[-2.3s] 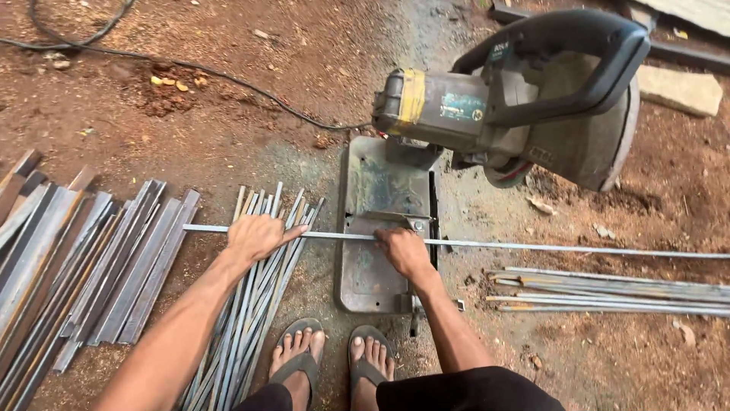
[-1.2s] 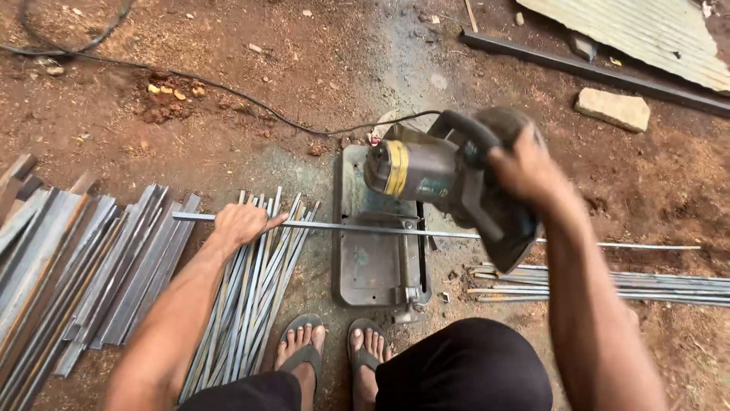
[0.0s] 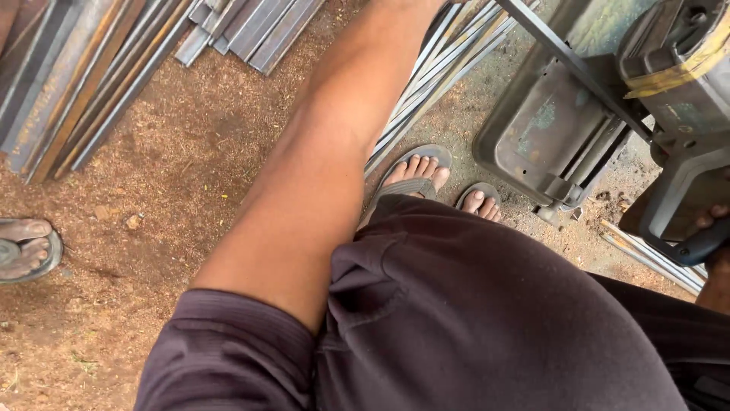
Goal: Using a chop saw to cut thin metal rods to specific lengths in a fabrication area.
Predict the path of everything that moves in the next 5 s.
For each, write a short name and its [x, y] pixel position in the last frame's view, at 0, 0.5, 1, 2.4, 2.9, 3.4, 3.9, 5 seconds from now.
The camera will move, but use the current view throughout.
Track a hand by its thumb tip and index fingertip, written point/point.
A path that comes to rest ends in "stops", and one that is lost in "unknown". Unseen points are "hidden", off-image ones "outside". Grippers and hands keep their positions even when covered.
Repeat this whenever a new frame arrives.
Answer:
chop saw with yellow-taped motor: [684, 120] [711, 108] [722, 101] [636, 84] [665, 104] [671, 104] [680, 105] [702, 114]
long thin metal rod: hidden hidden hidden [638, 128] [614, 140] [620, 134] [619, 139] [616, 138]
right hand: outside/[721, 219] outside/[721, 187] outside [618, 142]/[656, 143] [637, 161]/[672, 163] [632, 160]/[665, 161] [627, 162]/[663, 164] [635, 166]/[668, 166]

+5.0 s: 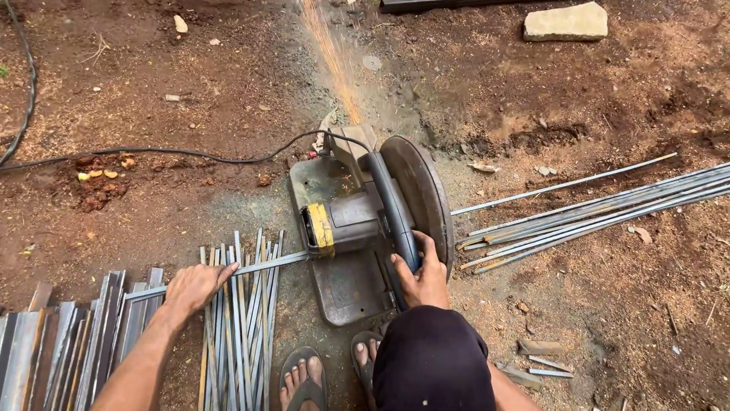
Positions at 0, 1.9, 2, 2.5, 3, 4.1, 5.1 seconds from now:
chop saw with yellow-taped motor: [379, 217] [417, 100] stops
long thin metal rod: [411, 225] [537, 195] [513, 200] [422, 240] [408, 258] [400, 254] [412, 252]
short square metal rod: [271, 264] [209, 339] [215, 333] [316, 288] [344, 272] [354, 267] [335, 272]
left hand: [236, 269]/[222, 285] [327, 391]/[316, 373] [325, 379]/[314, 360] [257, 320]/[267, 309] [328, 281]/[323, 283] [332, 273]/[325, 283] [341, 274]/[319, 284]
right hand: [394, 256]/[413, 235] [469, 209]/[460, 208] [448, 220]/[439, 220] [374, 277]/[378, 273] [391, 264]/[389, 255] [387, 260]/[386, 252] [384, 262]/[376, 251]

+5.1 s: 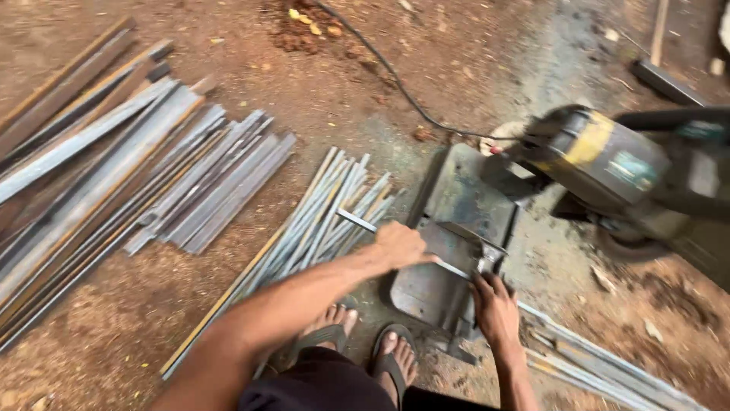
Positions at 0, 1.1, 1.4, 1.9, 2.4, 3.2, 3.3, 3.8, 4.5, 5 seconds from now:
chop saw with yellow-taped motor: [650, 177] [514, 248] [502, 246] [487, 245] [476, 227] [481, 231] [483, 233] [494, 230] [499, 233] [500, 234]
long thin metal rod: [513, 299] [473, 259] [473, 254] [482, 260] [478, 248] [490, 253] [501, 255] [527, 256] [533, 259] [550, 262]
short square metal rod: [428, 256] [367, 199] [369, 200] [368, 204] [348, 190] [345, 188] [346, 188] [358, 188] stops
left hand: [437, 263]/[404, 253] [354, 197]/[319, 189] [356, 196]/[319, 191] [354, 197]/[318, 189] [317, 175]/[341, 178] [323, 177]/[326, 172] [330, 178]/[324, 173] [347, 178]/[327, 174] [345, 177]/[321, 174] [348, 179]/[328, 176]
right hand: [477, 285]/[477, 269] [536, 298]/[569, 281] [521, 299]/[553, 285] [511, 299]/[544, 287] [514, 283]/[545, 274] [507, 285]/[539, 278] stops

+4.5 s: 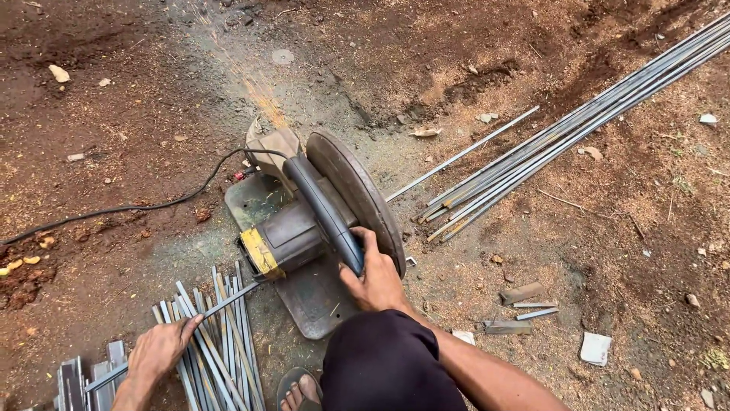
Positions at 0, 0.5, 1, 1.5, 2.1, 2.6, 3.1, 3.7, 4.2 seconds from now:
chop saw with yellow-taped motor: [317, 221] [317, 223] [318, 222] [318, 224] [302, 142] [285, 153] stops
long thin metal rod: [319, 243] [318, 244] [317, 249] [309, 254] [419, 215] [427, 177] [432, 182] [354, 265] [361, 250]
short square metal rod: [222, 305] [222, 306] [226, 305] [229, 306] [235, 378] [153, 388] [242, 379] [312, 309] [350, 261]
short square metal rod: hidden hidden hidden hidden [234, 389] outside outside stops
left hand: [197, 320]/[184, 337] [197, 320]/[188, 333] [200, 321]/[191, 331] [206, 327]/[194, 335] outside outside outside [292, 335]/[286, 329] [339, 281]/[336, 288]
right hand: [342, 266]/[356, 229] [340, 267]/[353, 231] [341, 267]/[354, 230] [341, 267]/[354, 231] [306, 110]/[286, 48] [438, 161]/[433, 171] [393, 198]/[391, 201] [354, 295]/[355, 284] [372, 248]/[365, 240]

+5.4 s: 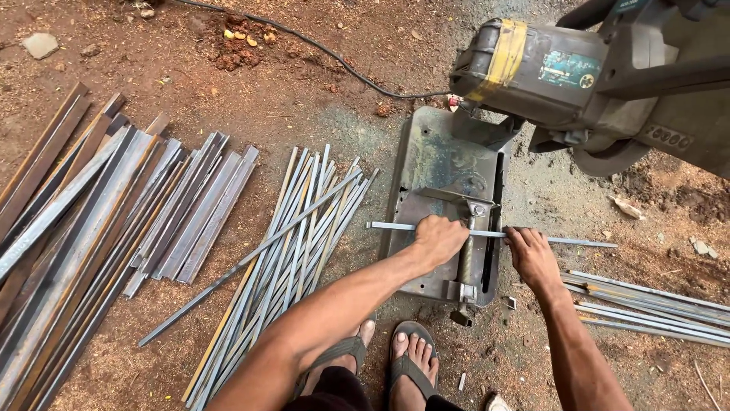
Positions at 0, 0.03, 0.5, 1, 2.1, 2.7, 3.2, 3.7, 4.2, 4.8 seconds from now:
chop saw with yellow-taped motor: [616, 80] [616, 80] [616, 80] [584, 84] [487, 196] [474, 188] [473, 193] [473, 191] [481, 193] [498, 205]
long thin metal rod: [493, 234] [492, 234] [459, 231] [373, 197] [361, 188] [340, 183] [336, 186] [332, 182] [339, 183] [356, 193]
short square metal rod: [477, 233] [476, 233] [446, 228] [357, 194] [346, 186] [329, 181] [325, 183] [323, 180] [329, 181] [346, 191]
left hand: [452, 234]/[443, 239] [451, 234]/[443, 239] [454, 235]/[414, 237] [341, 198]/[317, 196] [331, 183]/[316, 183] [311, 184]/[307, 177] [310, 183]/[305, 179] [305, 179]/[304, 172] [314, 179]/[308, 174] [334, 190]/[321, 188]
right hand: [506, 241]/[506, 229] [507, 241]/[507, 229] [497, 243]/[504, 227] outside [504, 239]/[547, 214] [497, 232]/[531, 214] [495, 237]/[528, 217] [491, 232]/[528, 213] [496, 237]/[533, 219] [513, 249]/[549, 233]

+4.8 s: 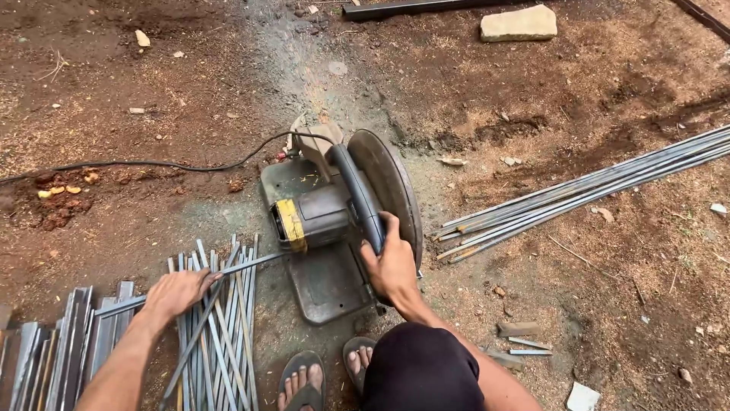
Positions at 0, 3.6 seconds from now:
chop saw with yellow-taped motor: [346, 211] [341, 67]
left hand: [216, 278]/[206, 283] [275, 390]/[264, 376]
right hand: [367, 242]/[386, 213] [520, 283]/[520, 261]

